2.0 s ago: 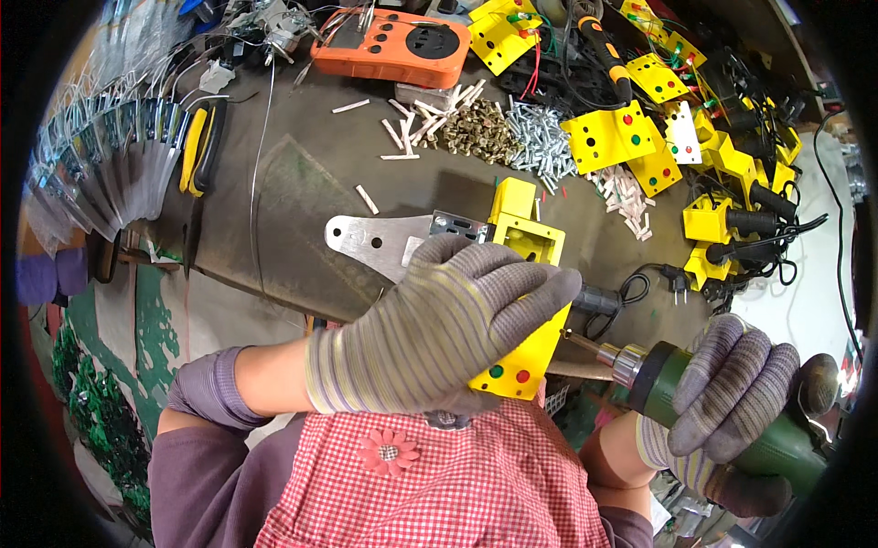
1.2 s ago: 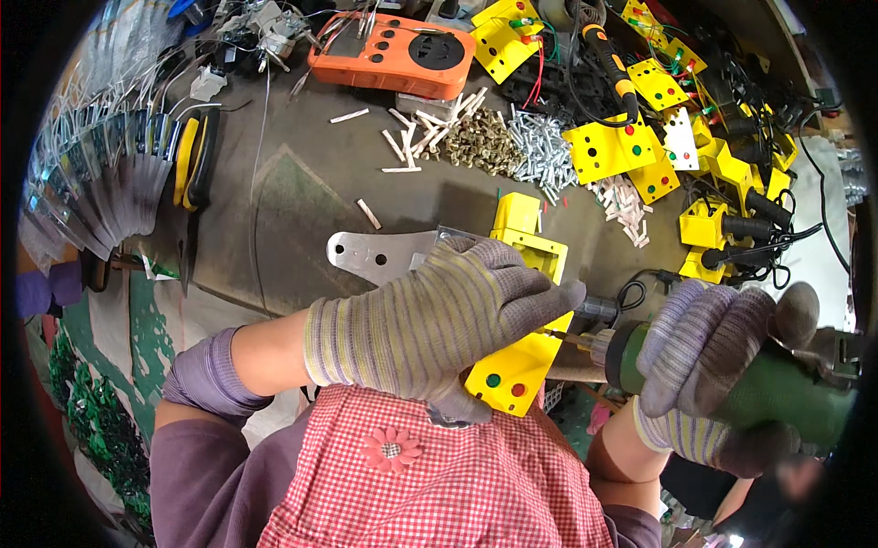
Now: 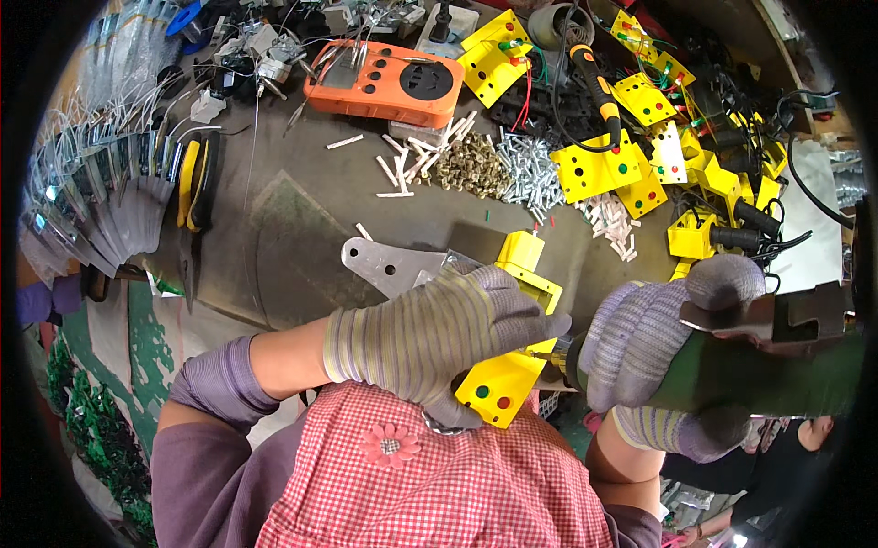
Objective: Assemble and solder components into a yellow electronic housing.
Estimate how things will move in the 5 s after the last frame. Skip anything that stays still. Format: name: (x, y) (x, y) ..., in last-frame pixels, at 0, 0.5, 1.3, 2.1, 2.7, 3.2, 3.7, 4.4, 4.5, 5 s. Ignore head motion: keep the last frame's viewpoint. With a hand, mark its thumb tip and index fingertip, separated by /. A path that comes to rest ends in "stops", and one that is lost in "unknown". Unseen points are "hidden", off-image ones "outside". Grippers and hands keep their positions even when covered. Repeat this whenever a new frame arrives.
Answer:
green electric screwdriver: (720, 373) (721, 380) (616, 176) (695, 298) (705, 326) (700, 336) (692, 345) (675, 391) (664, 383) (670, 388)
yellow housing with metal bracket: (523, 289) (524, 288) (506, 285) (523, 274) (523, 274) (523, 274) (523, 274) (514, 271) stops
yellow cover plate with red and green lights: (503, 378) (508, 371) (512, 366) (511, 359) (511, 359) (511, 359) (510, 357) (514, 370) stops
left hand: (478, 424)/(550, 329) (460, 430)/(529, 302) (444, 351)/(452, 256) (491, 271)/(500, 239) (492, 309)/(505, 276) (498, 316)/(509, 286) (494, 347)/(515, 278) (482, 415)/(553, 296) stops
right hand: (733, 438)/(717, 217) (765, 443)/(805, 241) (579, 170)/(582, 56) (799, 353)/(808, 201) (797, 387)/(824, 276) (803, 397)/(800, 358) (776, 439)/(812, 345) (701, 508)/(781, 344) (695, 501)/(764, 294) (674, 484)/(695, 245)

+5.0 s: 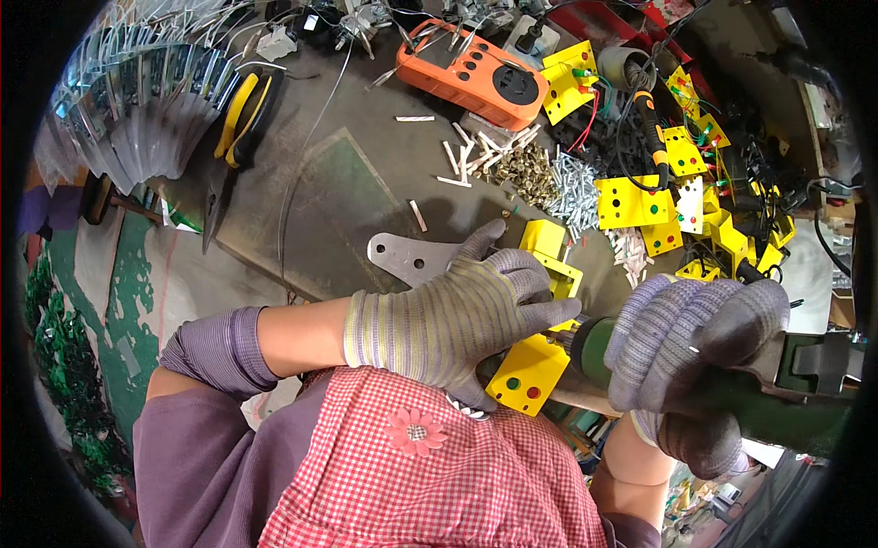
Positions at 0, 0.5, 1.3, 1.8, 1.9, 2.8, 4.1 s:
green electric screwdriver: (707, 381) (725, 349) (750, 365) (735, 351) (725, 337) (725, 413) (750, 365)
yellow housing with metal bracket: (553, 278) (561, 285) (565, 300) stops
yellow cover plate with red and green lights: (531, 371) (522, 373) (530, 383) (520, 385) stops
left hand: (487, 404)/(578, 304) (488, 399)/(558, 326) (474, 416)/(559, 344) (490, 385)/(558, 355) (492, 375)/(554, 354) (508, 381)/(559, 350) (491, 374)/(555, 351)
right hand: (707, 455)/(732, 280) (709, 479)/(688, 285) (805, 447)/(796, 353) (788, 404)/(772, 283) (766, 390)/(754, 276) (734, 462)/(760, 320) (782, 417)/(783, 317)

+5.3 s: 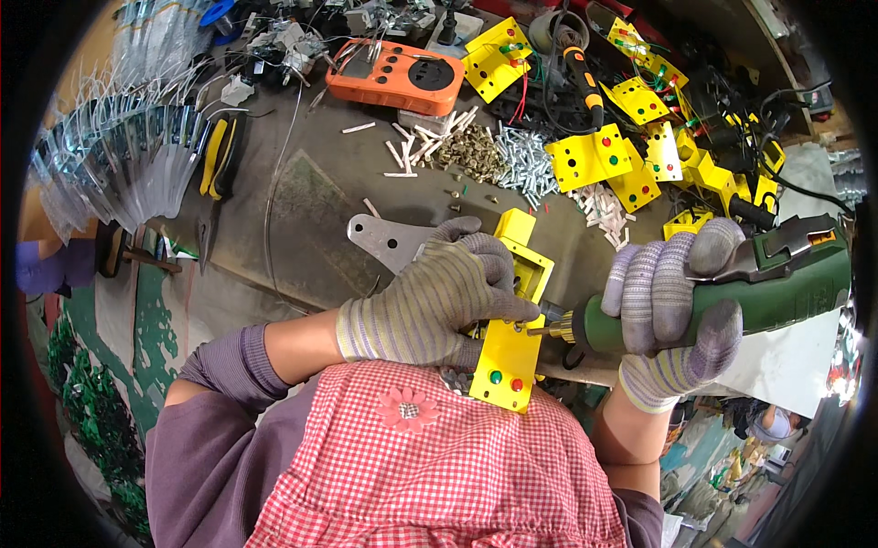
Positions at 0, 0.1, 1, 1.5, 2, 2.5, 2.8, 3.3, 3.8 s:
green electric screwdriver: (707, 295) (712, 287) (701, 263) (655, 304) (626, 325) (575, 251) (592, 266) (579, 267) (600, 272)
yellow housing with metal bracket: (524, 269) (523, 268) (522, 261) (526, 258) (530, 252) stops
yellow cover plate with red and green lights: (508, 359) (506, 359) (506, 350) (519, 356) (530, 354) stops
left hand: (488, 362)/(531, 319) (487, 361)/(532, 318) (503, 351)/(547, 263) (497, 350)/(546, 304) (503, 346)/(547, 305) (509, 338)/(545, 303) (504, 338)/(545, 300) (512, 332)/(547, 311) (504, 339)/(542, 302)
right hand: (735, 325)/(700, 226) (739, 302)/(700, 204) (848, 251)/(704, 55) (817, 292)/(700, 225) (769, 329)/(699, 294) (712, 244)/(643, 279) (746, 282)/(643, 294) (756, 380)/(603, 309) (783, 284)/(627, 177)

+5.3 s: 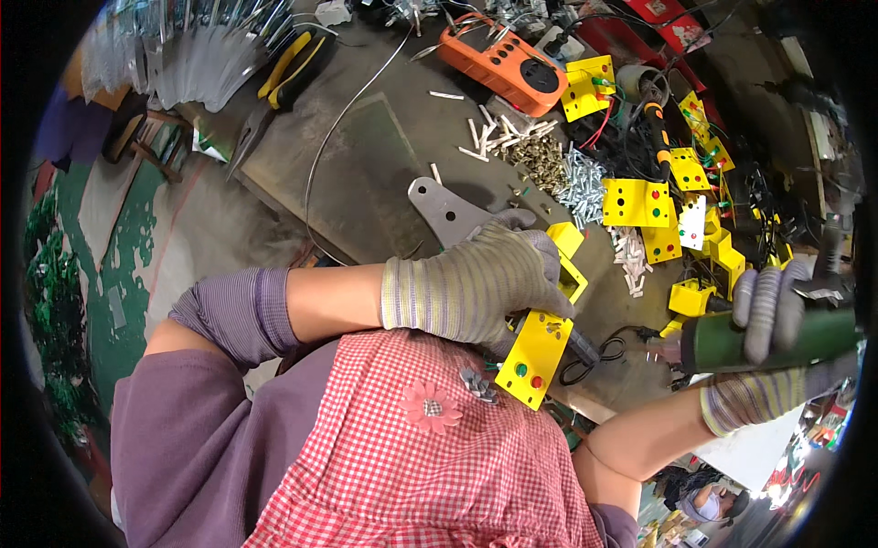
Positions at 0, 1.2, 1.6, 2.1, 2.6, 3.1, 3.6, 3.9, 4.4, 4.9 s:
green electric screwdriver: (761, 340) (673, 351) stops
yellow housing with metal bracket: (564, 271) (559, 269) (541, 277) (576, 244) (564, 242) (571, 241) (566, 248) (559, 254) (557, 245) (547, 262)
yellow cover plate with red and green lights: (535, 356) (531, 353) (548, 342) (578, 309) (575, 297) (584, 292) (576, 293) (573, 295) (560, 296) (547, 305)
left hand: (511, 350)/(563, 318) (505, 338)/(582, 287) (513, 320)/(570, 259) (547, 300)/(569, 282) (541, 315)/(563, 273) (540, 301)/(563, 265) (534, 302)/(534, 291) (496, 348)/(522, 329) (480, 244)/(504, 200) (465, 304)/(504, 237)
right hand: (832, 369)/(822, 239) (508, 408)/(564, 336) (513, 413)/(580, 306) (534, 367)/(621, 272) (538, 361)/(608, 263) (542, 342)/(618, 253) (534, 344)/(606, 265) (541, 350)/(600, 268) (540, 346)/(581, 260) (524, 367)/(571, 273)

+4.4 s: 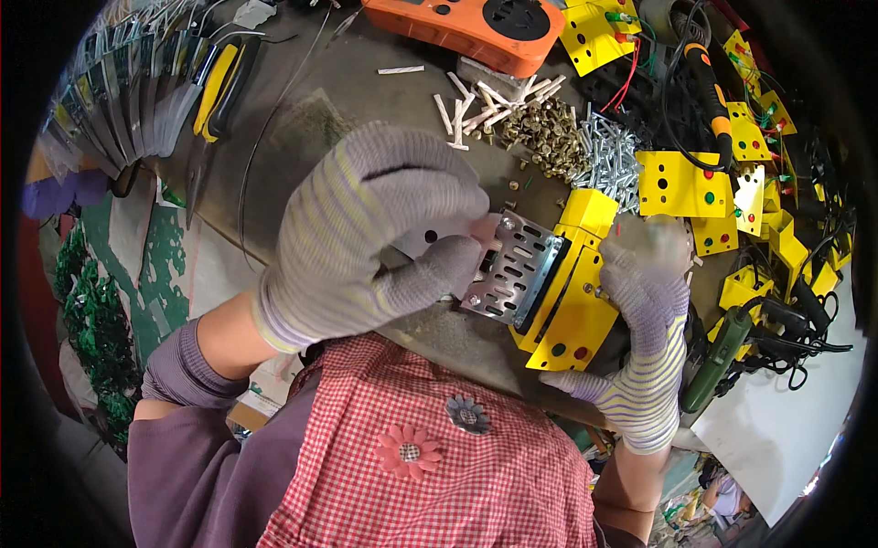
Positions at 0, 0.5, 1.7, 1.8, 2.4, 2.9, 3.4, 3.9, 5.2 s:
yellow housing with metal bracket: (567, 260) (560, 273) (562, 289) (563, 289) (567, 289) (568, 295) (565, 301) (556, 315) (556, 312)
yellow cover plate with red and green lights: (575, 318) (560, 328) (555, 358) (555, 359) (557, 360) (556, 361) (552, 364) (538, 380) (546, 381)
left hand: (456, 271)/(478, 213) (458, 329)/(499, 247) (499, 415)/(567, 320) (500, 414)/(568, 320) (499, 417)/(564, 309) (488, 405)/(562, 321) (494, 410)/(557, 317) (489, 418)/(550, 328) (479, 417)/(543, 342)
right hand: (552, 373)/(602, 275) (532, 397)/(589, 290) (527, 405)/(603, 334) (522, 401)/(610, 328) (525, 413)/(628, 304) (537, 388)/(633, 258) (572, 378)/(652, 308) (509, 444)/(596, 325) (584, 352)/(598, 327)

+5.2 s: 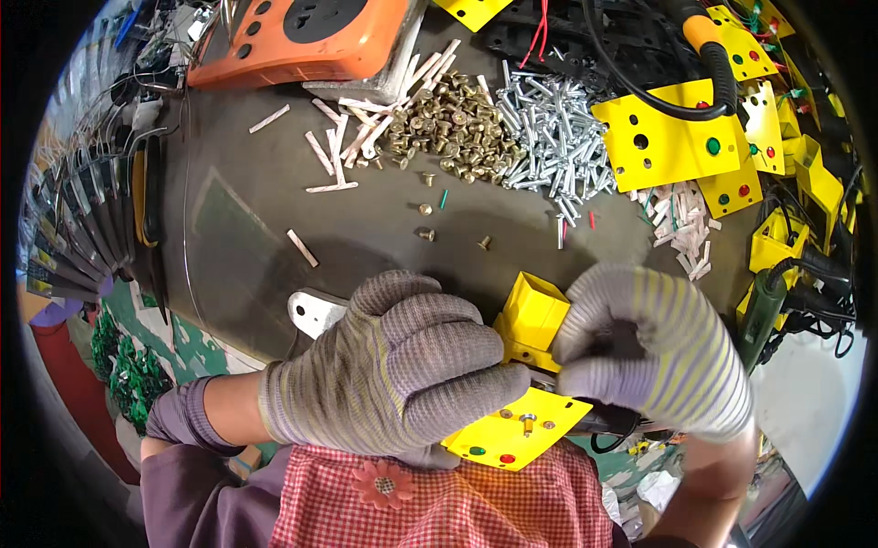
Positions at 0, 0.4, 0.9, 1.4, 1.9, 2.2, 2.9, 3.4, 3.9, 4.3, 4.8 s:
yellow housing with metal bracket: (525, 342) (524, 346) (532, 347) (529, 351) (537, 356) (532, 361) (525, 353) (525, 357) (525, 352) (522, 354) (521, 344)
yellow cover plate with red and green lights: (519, 427) (519, 422) (515, 432) (513, 435) (515, 440) (504, 433) (496, 431) (495, 435) (493, 441) (499, 425) (503, 408)
left hand: (461, 459)/(512, 383) (451, 442)/(519, 380) (458, 455)/(532, 384) (445, 448)/(531, 387) (452, 448)/(534, 388) (449, 459)/(522, 382) (458, 478)/(505, 406) (448, 488)/(499, 403) (444, 478)/(506, 411) (450, 460)/(510, 402) (453, 448)/(522, 384)
right hand: (557, 398)/(580, 356) (560, 381)/(583, 343) (558, 397)/(584, 346) (549, 392)/(583, 347) (553, 369)/(560, 329) (572, 447)/(587, 400) (480, 475)/(526, 442) (476, 479)/(534, 441) (480, 484)/(528, 441) (484, 462)/(531, 421) (481, 450)/(534, 402)

